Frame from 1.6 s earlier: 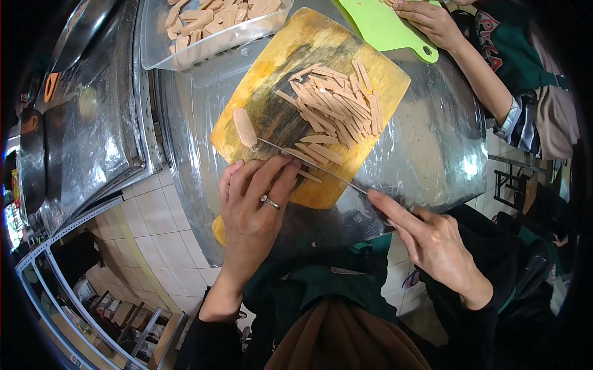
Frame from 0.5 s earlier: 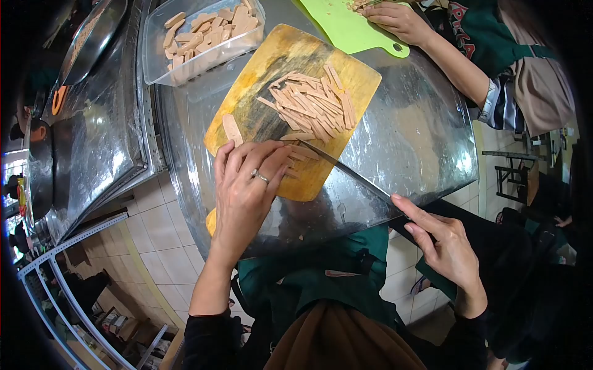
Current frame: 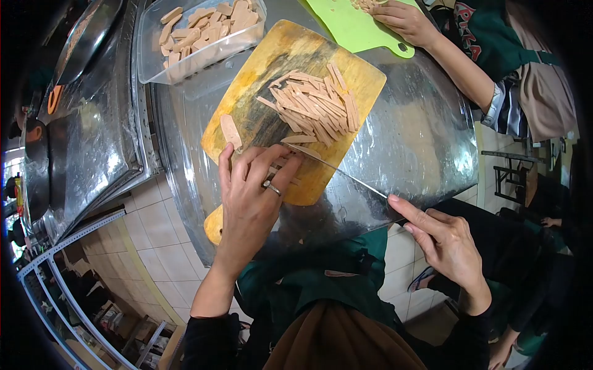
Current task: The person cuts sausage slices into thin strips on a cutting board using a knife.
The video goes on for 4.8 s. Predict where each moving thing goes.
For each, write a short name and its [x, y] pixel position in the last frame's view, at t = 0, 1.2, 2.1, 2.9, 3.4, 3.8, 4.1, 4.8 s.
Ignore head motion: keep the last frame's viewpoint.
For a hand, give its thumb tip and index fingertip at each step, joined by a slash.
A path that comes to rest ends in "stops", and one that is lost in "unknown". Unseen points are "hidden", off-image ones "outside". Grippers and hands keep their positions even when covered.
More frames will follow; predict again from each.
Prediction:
kitchen knife with black handle: [352, 178] [351, 171] [336, 217] [347, 170] [349, 174] [346, 170] [340, 178] [339, 164]
left hand: [278, 182]/[296, 159] [279, 180]/[298, 158] [289, 137]/[285, 128] [259, 183]/[261, 166] [278, 180]/[282, 165] [286, 168]/[280, 160] [280, 183]/[278, 171] [282, 179]/[288, 155]
right hand: [408, 226]/[391, 197] [404, 214]/[386, 183] [390, 255]/[374, 232] [392, 216]/[380, 185] [397, 224]/[385, 195] [394, 221]/[381, 189] [393, 226]/[377, 196] [391, 217]/[377, 186]

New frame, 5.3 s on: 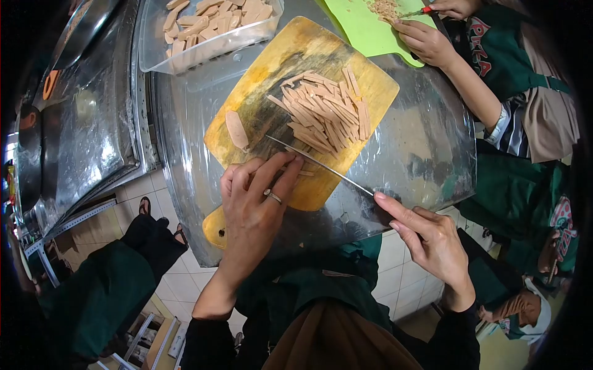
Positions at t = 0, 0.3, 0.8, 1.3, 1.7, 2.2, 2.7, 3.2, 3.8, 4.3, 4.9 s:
kitchen knife with black handle: [338, 175] [336, 175] [315, 138] [330, 191] [342, 161] [331, 194] [317, 198] [302, 198] [299, 168] [288, 160] [307, 186]
oval sausage slice: [236, 129] [236, 129] [236, 129] [236, 129] [247, 143] [287, 177] [287, 179] [286, 185] [286, 177] stops
left hand: [285, 186]/[296, 160] [284, 189]/[296, 159] [285, 187]/[296, 159] [213, 152]/[212, 128] [241, 157]/[237, 130] [285, 195]/[276, 178] [281, 195]/[279, 180] [281, 200]/[280, 183] [280, 195]/[279, 177] [285, 200]/[292, 177] [280, 200]/[283, 182]
right hand: [393, 227]/[377, 194] [398, 227]/[378, 192] [373, 196]/[353, 157] [385, 236]/[368, 208] [385, 213]/[374, 179] [377, 241]/[364, 211] [374, 254]/[353, 219] [369, 251]/[335, 212] [360, 225]/[339, 185] [358, 208]/[325, 172] [377, 232]/[342, 197]

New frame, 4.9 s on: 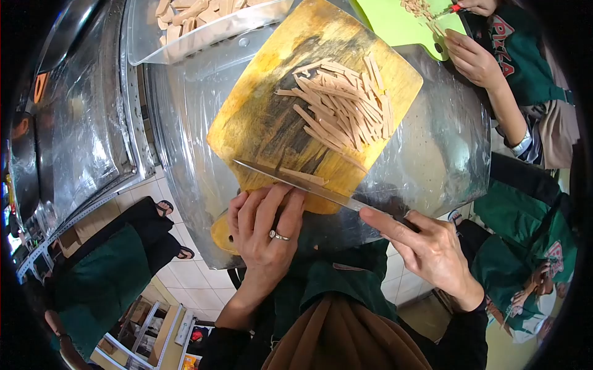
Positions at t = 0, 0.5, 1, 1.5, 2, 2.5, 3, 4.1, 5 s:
kitchen knife with black handle: [324, 192] [327, 200] [302, 175] [315, 186] [316, 194] [295, 184] [346, 191] [358, 144] [379, 157]
left hand: [293, 205]/[298, 188] [291, 211]/[300, 194] [295, 207]/[301, 187] [290, 209]/[295, 192] [289, 212]/[297, 192] [289, 210]/[296, 191] [296, 211]/[304, 189] [129, 42]/[135, 22] outside
right hand: [395, 241]/[365, 211] [410, 243]/[367, 214] [382, 214]/[347, 177] [394, 237]/[367, 197] [390, 240]/[364, 203] [375, 217]/[334, 185] [403, 236]/[390, 208] [407, 186]/[390, 144] [411, 207]/[402, 165]

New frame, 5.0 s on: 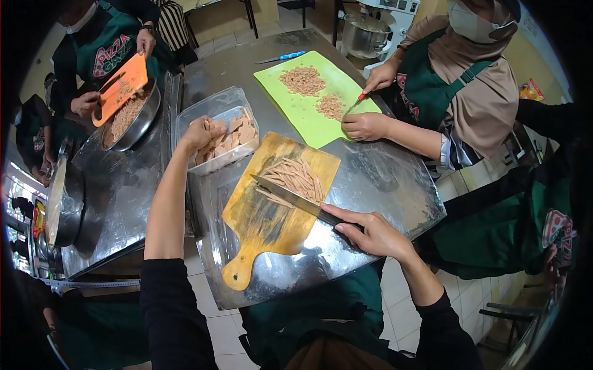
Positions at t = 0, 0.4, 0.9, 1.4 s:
handful of sausage slices: [212, 131] [198, 124] [251, 217] [260, 220]
left hand: [226, 128]/[216, 125] [207, 110]/[203, 119] [263, 220]/[256, 207] [255, 204]/[254, 196]

